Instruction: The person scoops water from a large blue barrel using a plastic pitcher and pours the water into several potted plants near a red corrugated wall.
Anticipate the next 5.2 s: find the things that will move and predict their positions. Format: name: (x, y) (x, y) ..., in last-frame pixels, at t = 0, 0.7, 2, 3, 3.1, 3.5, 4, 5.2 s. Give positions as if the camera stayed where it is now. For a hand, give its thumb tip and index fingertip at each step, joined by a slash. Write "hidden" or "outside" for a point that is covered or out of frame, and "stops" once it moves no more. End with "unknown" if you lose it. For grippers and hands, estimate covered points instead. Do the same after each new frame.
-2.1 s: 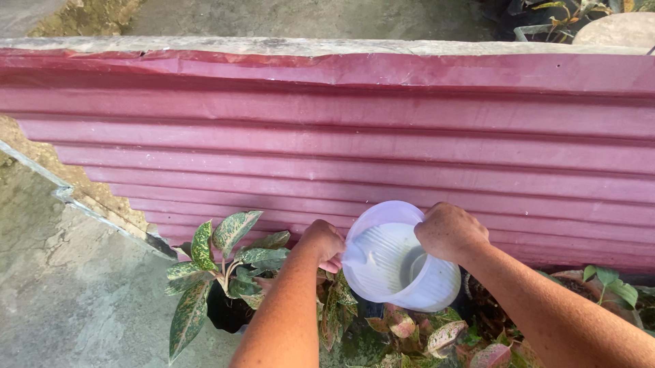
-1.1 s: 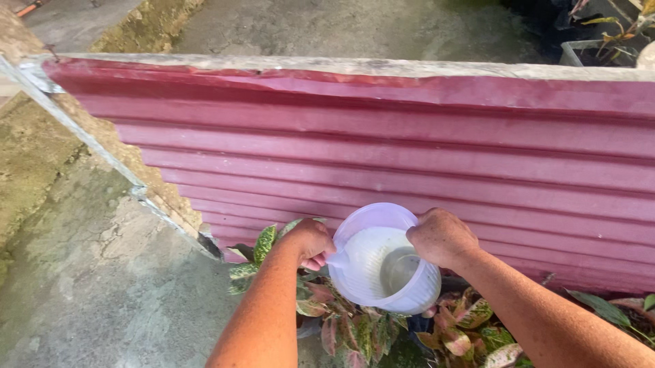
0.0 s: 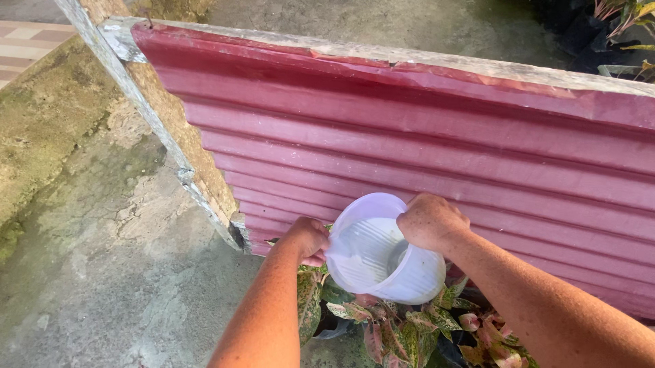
translucent plastic pitcher: (385, 250) (406, 254) (411, 252) (395, 243) (400, 245) (402, 257) (416, 260) outside
left hand: (331, 245)/(331, 240) (353, 239)/(351, 237) (359, 233)/(358, 232) (343, 221)/(342, 222) (349, 224)/(347, 224) (350, 231)/(348, 232) (367, 225)/(366, 226) (542, 308)/(542, 308)
right hand: (411, 224)/(408, 223) (433, 228)/(432, 230) (441, 227)/(437, 228) (422, 216)/(420, 213) (426, 217)/(427, 215) (432, 232)/(427, 231) (465, 243)/(458, 249) outside

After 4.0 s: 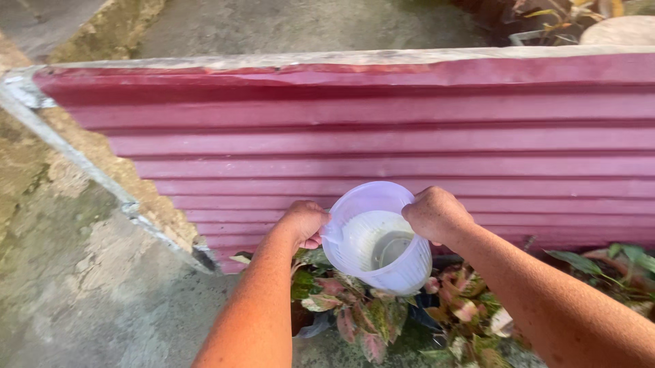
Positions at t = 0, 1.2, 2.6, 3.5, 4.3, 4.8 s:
translucent plastic pitcher: (378, 239) (568, 296) outside outside outside outside
left hand: (330, 217)/(330, 218) (491, 257)/(492, 258) (608, 242)/(605, 247) outside outside outside
right hand: (412, 213)/(409, 221) (616, 261)/(624, 271) outside outside outside outside

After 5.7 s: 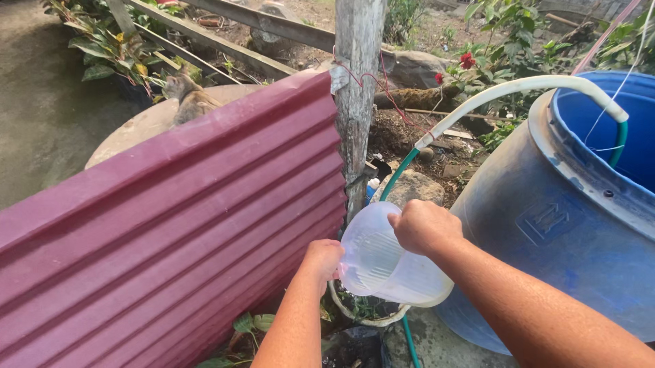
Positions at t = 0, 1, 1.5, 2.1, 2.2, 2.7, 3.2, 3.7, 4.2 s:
translucent plastic pitcher: (392, 259) (367, 242) (382, 243) (386, 258) (391, 261) (465, 296) outside outside outside
left hand: (342, 251)/(347, 248) (320, 244)/(326, 242) (339, 245)/(345, 245) (336, 243)/(339, 243) (340, 241)/(343, 242) (409, 256)/(409, 253) (545, 314)/(542, 316) (628, 349)/(621, 349) (645, 347)/(645, 348)
right hand: (390, 218)/(407, 226) (356, 204)/(376, 208) (372, 207)/(392, 211) (390, 219)/(405, 229) (397, 221)/(413, 233) (494, 259)/(507, 278) outside outside outside

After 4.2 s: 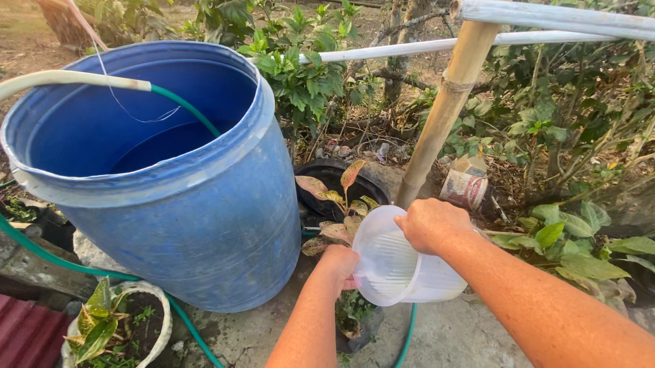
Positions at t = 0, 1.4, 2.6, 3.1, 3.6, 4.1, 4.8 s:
translucent plastic pitcher: (407, 260) (411, 252) (390, 229) (399, 185) (396, 175) (403, 173) (410, 178)
left hand: (358, 258)/(365, 256) (362, 250)/(363, 247) (344, 227)/(349, 227) (357, 193)/(360, 192) (358, 190)/(361, 191) (365, 188)/(370, 189) (370, 195)/(374, 198)
right hand: (397, 221)/(419, 227) (400, 213)/(420, 219) (384, 190)/(405, 198) (386, 145)/(403, 149) (378, 140)/(392, 142) (386, 139)/(402, 140) (392, 145)/(406, 147)

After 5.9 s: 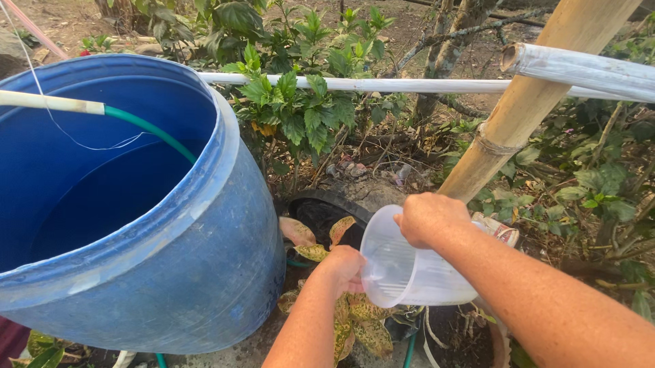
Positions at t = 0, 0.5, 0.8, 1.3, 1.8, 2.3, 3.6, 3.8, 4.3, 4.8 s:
translucent plastic pitcher: (417, 261) (405, 256) (425, 266) (435, 274) (480, 266) (483, 257) (487, 253) (492, 261) (547, 281) (563, 295)
left hand: (363, 262)/(371, 263) (353, 251)/(359, 248) (370, 259)/(374, 258) (374, 264)/(377, 266) (415, 267)/(421, 267) (418, 256)/(425, 256) (422, 255)/(426, 250) (428, 264)/(431, 262) (472, 280)/(478, 278) (492, 295)/(492, 291)
right hand: (396, 221)/(416, 220) (392, 216)/(415, 221) (407, 222)/(429, 226) (427, 230)/(448, 235) (467, 227)/(485, 228) (474, 219)/(490, 221) (475, 216)/(491, 219) (482, 223)/(498, 225) (536, 241)/(551, 240) (550, 255)/(564, 257)

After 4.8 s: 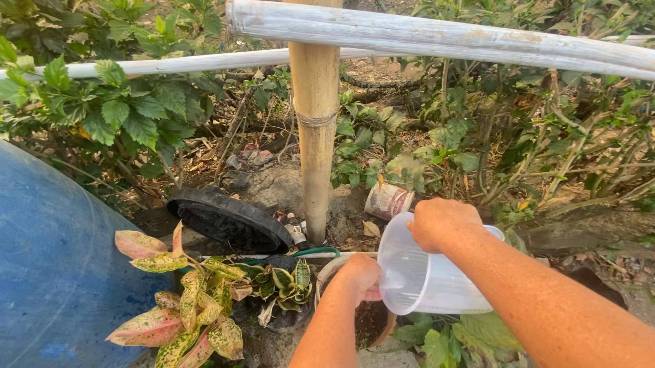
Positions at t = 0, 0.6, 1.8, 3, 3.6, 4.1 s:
translucent plastic pitcher: (434, 267) (430, 267) (486, 265) (597, 285) (648, 264) outside
left hand: (381, 272)/(385, 268) (372, 264)/(380, 263) (418, 261)/(423, 265) (507, 284)/(510, 291) (528, 268)/(528, 272) (539, 267)/(534, 266)
right hand: (412, 228)/(429, 229) (409, 225)/(426, 223) (482, 224)/(503, 232) (602, 236)/(620, 242) (616, 221)/(632, 228) (626, 220)/(643, 229)

